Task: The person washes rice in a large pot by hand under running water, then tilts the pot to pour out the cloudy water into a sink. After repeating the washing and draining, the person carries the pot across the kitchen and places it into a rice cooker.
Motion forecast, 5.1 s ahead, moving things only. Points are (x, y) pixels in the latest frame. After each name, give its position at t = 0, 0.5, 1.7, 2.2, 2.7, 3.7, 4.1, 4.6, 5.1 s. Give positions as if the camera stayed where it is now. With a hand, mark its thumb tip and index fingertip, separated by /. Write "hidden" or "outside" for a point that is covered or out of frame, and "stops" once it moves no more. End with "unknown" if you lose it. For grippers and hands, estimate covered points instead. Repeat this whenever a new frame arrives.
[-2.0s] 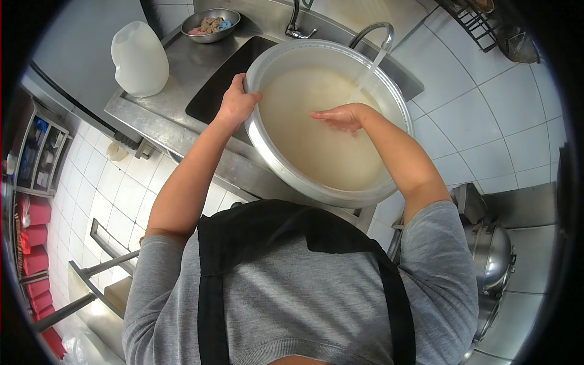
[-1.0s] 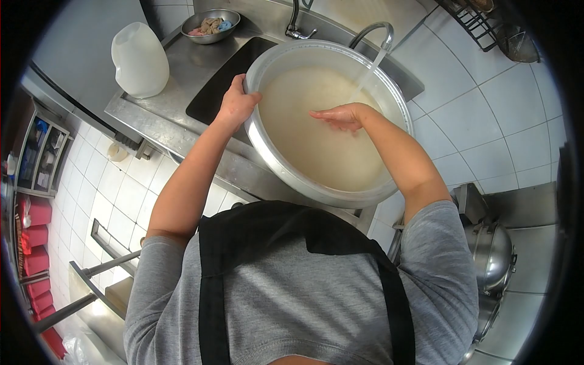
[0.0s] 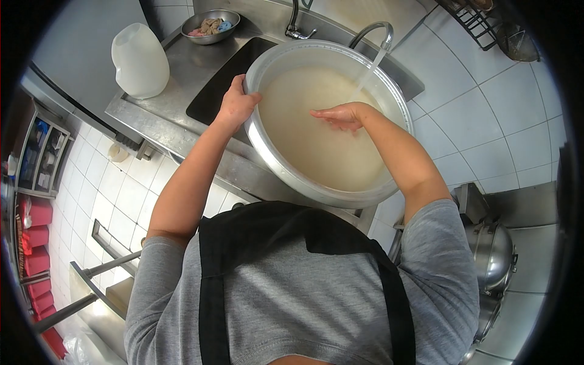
large metal rice pot: (327, 122) (327, 123) (288, 125) (195, 137) (175, 139) (179, 140) (170, 140) (134, 172) (73, 206)
left hand: (257, 96)/(247, 79) (257, 96)/(246, 79) (183, 133)/(176, 111) (105, 179)/(101, 161) (96, 184)/(90, 169) (96, 185)/(93, 172) (92, 179)/(90, 171) (85, 213)/(80, 203) (51, 251)/(48, 243)

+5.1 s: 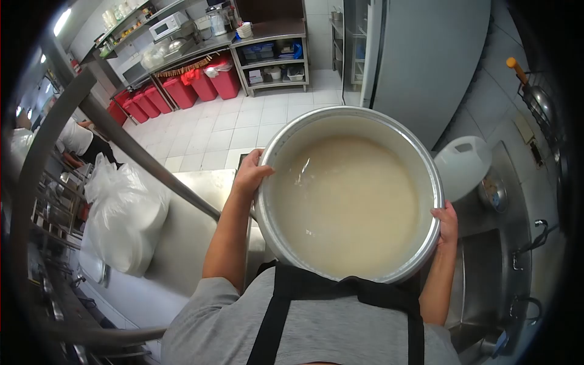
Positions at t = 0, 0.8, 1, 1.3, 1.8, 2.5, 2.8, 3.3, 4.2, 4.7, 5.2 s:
large metal rice pot: (349, 195) (275, 83) (268, 69) (272, 51) (292, 31) outside outside outside (358, 5) (359, 10) (359, 10)
left hand: (272, 170)/(271, 155) (220, 97)/(217, 94) (221, 79)/(219, 77) (231, 56)/(231, 55) (261, 32)/(261, 31) outside outside outside (352, 1)/(353, 2) stops
right hand: (433, 210)/(435, 197) (323, 68)/(322, 66) (312, 59)/(312, 57) (309, 45)/(310, 44) (320, 29)/(322, 29) outside outside outside (374, 6)/(377, 8) (373, 3)/(378, 7) outside

